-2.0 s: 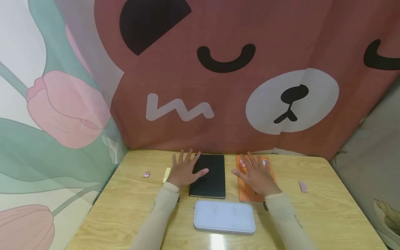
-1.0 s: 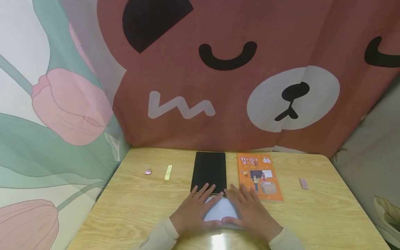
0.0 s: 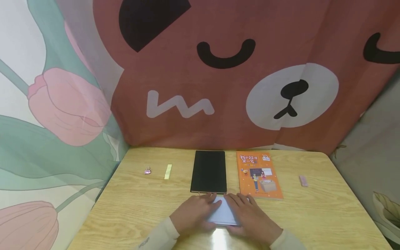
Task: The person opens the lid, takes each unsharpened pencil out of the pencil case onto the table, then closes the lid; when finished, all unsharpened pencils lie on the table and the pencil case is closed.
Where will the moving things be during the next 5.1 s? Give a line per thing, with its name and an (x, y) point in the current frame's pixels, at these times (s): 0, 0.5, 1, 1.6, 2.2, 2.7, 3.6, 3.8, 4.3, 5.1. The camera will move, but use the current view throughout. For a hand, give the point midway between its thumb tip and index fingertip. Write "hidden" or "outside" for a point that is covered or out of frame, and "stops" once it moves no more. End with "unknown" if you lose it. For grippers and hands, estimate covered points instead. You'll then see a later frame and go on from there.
light blue pencil case: (224, 211) (224, 211) (224, 209) (225, 208) (225, 205) (225, 201) stops
left hand: (220, 213) (219, 213) (221, 208) (204, 205) stops
right hand: (228, 212) (227, 211) (226, 209) (228, 199) (229, 185) (232, 189) (228, 209) (226, 207) (228, 207) (270, 208)

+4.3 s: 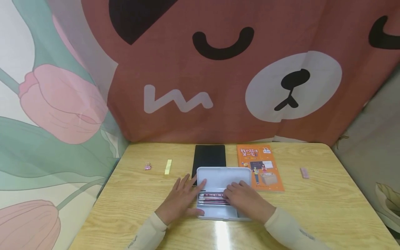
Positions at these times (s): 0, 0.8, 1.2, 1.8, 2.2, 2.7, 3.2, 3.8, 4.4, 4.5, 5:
red pencil: hidden (267, 199) (277, 203) (283, 205) stops
yellow pencil: hidden (224, 198) (224, 198) (224, 198) (224, 198) (224, 197) (225, 197) (282, 202) (283, 212) stops
right hand: (229, 201) (270, 202) (281, 207) (283, 206) (251, 196) (225, 201) (232, 200) (282, 205) (286, 213) stops

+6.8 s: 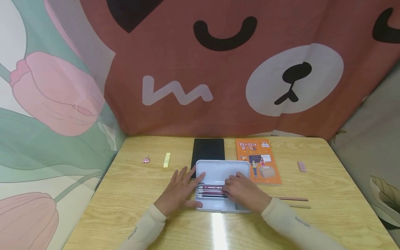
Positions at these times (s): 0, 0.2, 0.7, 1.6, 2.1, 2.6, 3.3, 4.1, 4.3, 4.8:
red pencil: (223, 187) (224, 188) (242, 179) (278, 189) stops
dark blue pencil: hidden hidden hidden hidden hidden hidden (223, 187) (225, 188) (231, 185) (274, 198)
right hand: (225, 194) (225, 194) (242, 182) (280, 191) (281, 193) (273, 189) (229, 193) (229, 191) (237, 189) (279, 200)

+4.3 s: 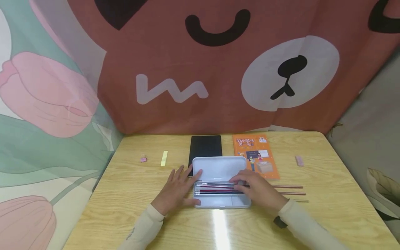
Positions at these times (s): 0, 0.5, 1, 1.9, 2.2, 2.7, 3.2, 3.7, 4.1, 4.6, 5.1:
dark blue pencil: (227, 183) (271, 194) (281, 207) (281, 202) stops
red pencil: hidden (221, 187) (221, 187) (221, 187) (221, 187) (220, 188) (220, 189) (221, 189) (240, 186) (280, 202) (281, 207)
right hand: (234, 186) (276, 196) (287, 209) (269, 199) (241, 188) (221, 190) (221, 190) (221, 191) (241, 189) (279, 206) (281, 210)

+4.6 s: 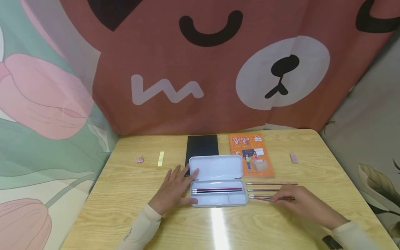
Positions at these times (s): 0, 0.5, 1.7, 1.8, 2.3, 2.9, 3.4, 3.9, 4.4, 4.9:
red pencil: (217, 190) (217, 190) (217, 190) (217, 190) (216, 189) (216, 185) (242, 186) (276, 200) (278, 209) (278, 207)
right hand: (275, 203) (277, 207) (217, 189) (214, 190) (213, 191) (211, 189) (239, 187) (272, 203) (275, 210) (268, 200)

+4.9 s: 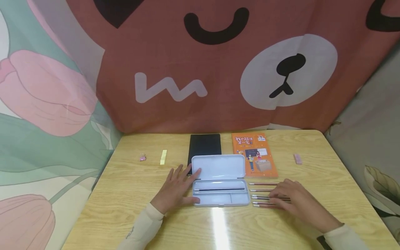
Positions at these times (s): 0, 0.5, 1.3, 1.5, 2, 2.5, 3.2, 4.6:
dark blue pencil: (219, 190) (219, 190) (220, 187) (223, 182) (263, 199) (283, 215) stops
right hand: (271, 201) (233, 187) (224, 189) (229, 186) (270, 200) (291, 218) (290, 217) (232, 195)

